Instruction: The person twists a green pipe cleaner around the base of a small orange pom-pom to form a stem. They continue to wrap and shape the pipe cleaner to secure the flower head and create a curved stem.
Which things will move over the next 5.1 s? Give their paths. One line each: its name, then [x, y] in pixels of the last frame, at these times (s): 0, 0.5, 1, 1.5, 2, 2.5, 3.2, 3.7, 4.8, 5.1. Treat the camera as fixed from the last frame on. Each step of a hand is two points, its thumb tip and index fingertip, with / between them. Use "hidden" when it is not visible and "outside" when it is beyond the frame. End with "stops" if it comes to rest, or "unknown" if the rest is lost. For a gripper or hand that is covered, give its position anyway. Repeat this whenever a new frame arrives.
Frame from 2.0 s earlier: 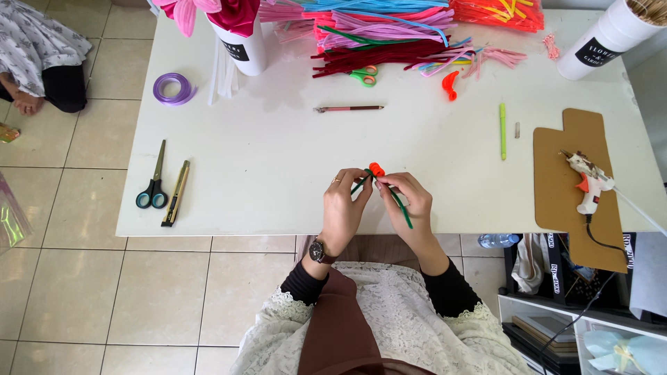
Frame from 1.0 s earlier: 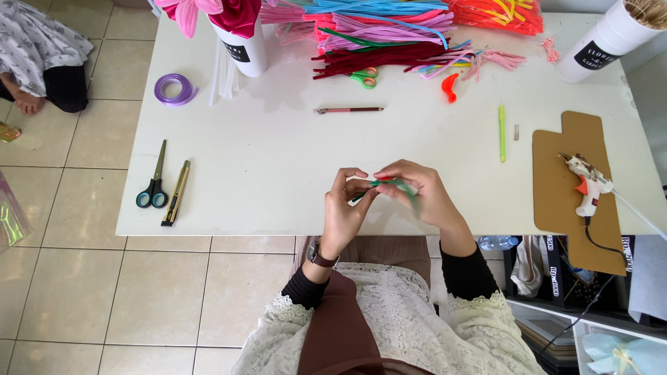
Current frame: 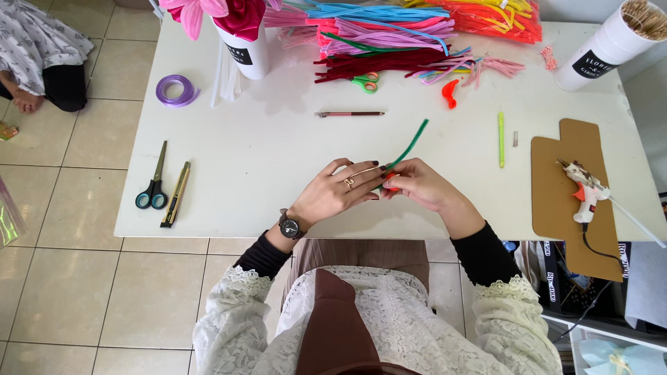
orange pom-pom flower with green pipe cleaner stem: [389, 182] [393, 197] [412, 184] [440, 170] [435, 169] [436, 166] stops
left hand: [380, 192]/[380, 180] [375, 200]/[390, 192] [398, 192]/[407, 191] [417, 167]/[411, 178] [410, 163]/[403, 173] [411, 162]/[403, 171] [408, 163]/[406, 169] [407, 163]/[407, 175] [415, 169]/[407, 175] [411, 163]/[407, 176]
right hand: [385, 186]/[379, 184] [387, 192]/[383, 184] [412, 188]/[407, 181] [441, 175]/[438, 169] [429, 176]/[429, 169] [429, 173]/[432, 168] [421, 174]/[424, 168] stops

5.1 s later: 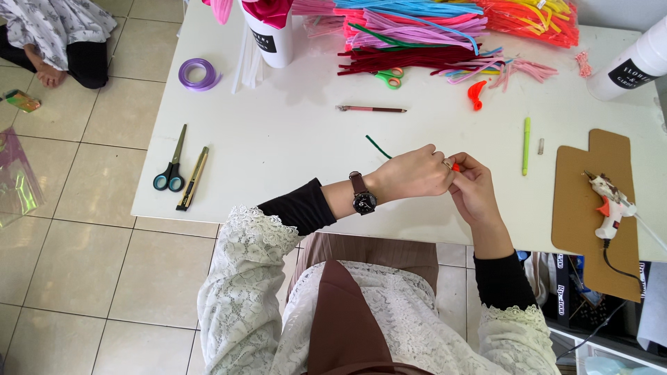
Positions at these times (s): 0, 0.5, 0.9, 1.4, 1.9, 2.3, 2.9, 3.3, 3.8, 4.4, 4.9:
orange pom-pom flower with green pipe cleaner stem: [454, 168] [459, 168] [454, 165] [450, 168] [444, 159] [423, 141] [426, 143] [418, 158] [410, 158] [416, 166] [418, 168]
left hand: [433, 165]/[429, 179] [432, 162]/[432, 177] [438, 163]/[440, 164] [437, 160]/[438, 164] [432, 164]/[437, 164] [421, 149]/[427, 145] [428, 152]/[429, 150] [409, 170]/[415, 144] [407, 164]/[406, 147] [407, 170]/[416, 156] [402, 172]/[405, 151]
right hand: [445, 173]/[447, 167] [449, 174]/[453, 167] [453, 170]/[449, 158] [443, 177]/[448, 162] [443, 187]/[466, 155] [436, 168]/[431, 167] [435, 159]/[436, 158] [440, 158]/[435, 159] [426, 156]/[424, 161] [417, 167]/[417, 166] [421, 172]/[421, 169]

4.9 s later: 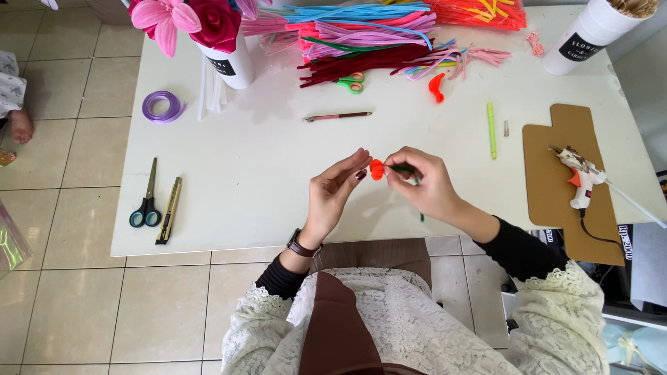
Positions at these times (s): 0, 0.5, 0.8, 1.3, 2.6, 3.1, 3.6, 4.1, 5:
orange pom-pom flower with green pipe cleaner stem: [380, 169] [372, 180] [377, 193] [372, 187] [382, 226] [391, 221] [388, 221] [387, 220] [382, 221]
left hand: [364, 175]/[365, 154] [374, 187]/[372, 170] [373, 195]/[378, 181] [371, 192]/[371, 175] [389, 233]/[388, 216] [382, 233]/[379, 213] [378, 228]/[379, 221] [377, 227]/[376, 222] [384, 229]/[382, 211]
right hand: [384, 171]/[383, 169] [379, 186]/[375, 186] [378, 196]/[374, 198] [384, 190]/[381, 194] [375, 217]/[370, 218] [383, 220]/[384, 225] [380, 217]/[380, 222] stops

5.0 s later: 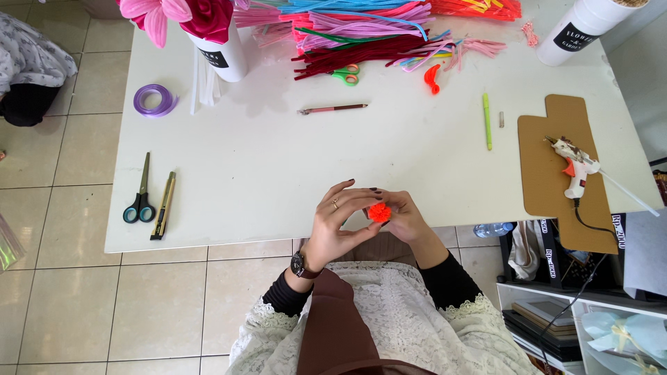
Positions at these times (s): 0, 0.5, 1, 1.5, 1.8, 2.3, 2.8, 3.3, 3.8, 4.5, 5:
orange pom-pom flower with green pipe cleaner stem: [379, 213] [386, 199] [388, 201] [378, 213] [373, 215] [381, 211] [380, 207] [382, 204] [382, 204] [383, 210] [378, 208]
left hand: [382, 220]/[379, 201] [357, 206]/[360, 186] [391, 223]/[383, 190] [376, 225]/[381, 201] [376, 221]/[378, 204] [380, 222]/[380, 210] [381, 216]/[378, 214] [383, 211]/[377, 208] [386, 210]/[376, 208] [386, 223]/[376, 199] [385, 224]/[375, 188]
right hand: [376, 211]/[374, 214] [389, 199]/[385, 195] [382, 197]/[391, 197] [375, 209]/[381, 210] [372, 211]/[376, 210] [379, 205]/[378, 205] [380, 206]/[380, 205] [378, 209]/[380, 203] [380, 207]/[380, 201] [396, 206]/[382, 196] [374, 203]/[371, 205]

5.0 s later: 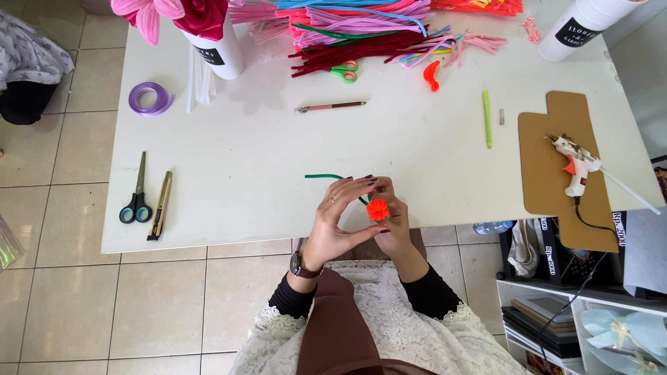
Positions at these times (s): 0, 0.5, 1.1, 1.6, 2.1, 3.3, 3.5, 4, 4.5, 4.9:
orange pom-pom flower with green pipe cleaner stem: [377, 209] [381, 183] [366, 180] [361, 179] [358, 175] [364, 190] stops
left hand: [384, 225]/[373, 189] [354, 201]/[358, 186] [367, 187]/[368, 183] [360, 185]/[368, 185] [355, 182]/[361, 183] [361, 193]/[362, 182] [355, 191]/[361, 176] stops
right hand: [373, 204]/[370, 206] [380, 190]/[376, 186] [372, 189]/[379, 187] [379, 187]/[378, 185] [370, 188]/[369, 188] [374, 180]/[375, 176] [376, 180]/[379, 176] [366, 197]/[367, 190] [367, 194]/[369, 188] [369, 189]/[371, 184]

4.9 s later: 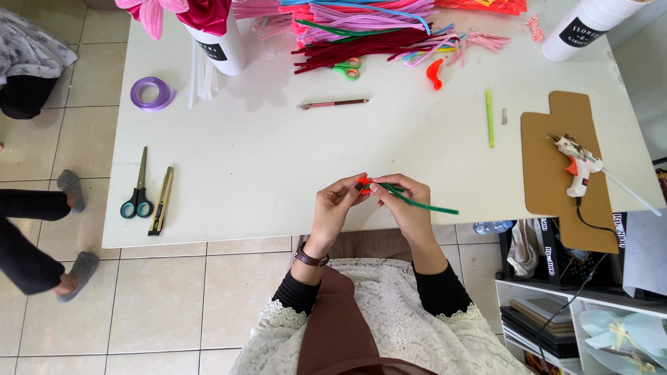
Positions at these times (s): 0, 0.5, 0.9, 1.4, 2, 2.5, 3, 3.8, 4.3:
left hand: [360, 185]/[365, 173] [363, 192]/[369, 183] [360, 189]/[363, 185] [360, 188]/[361, 185] [361, 194]/[361, 188] [359, 192]/[359, 189] [358, 187]/[361, 188] stops
right hand: [371, 188]/[373, 182] [376, 187]/[374, 180] [380, 184]/[375, 180] [374, 197]/[370, 194] [370, 196]/[367, 193] [369, 194]/[365, 190] [370, 193]/[369, 193] [373, 196]/[366, 197] [376, 195]/[373, 198]

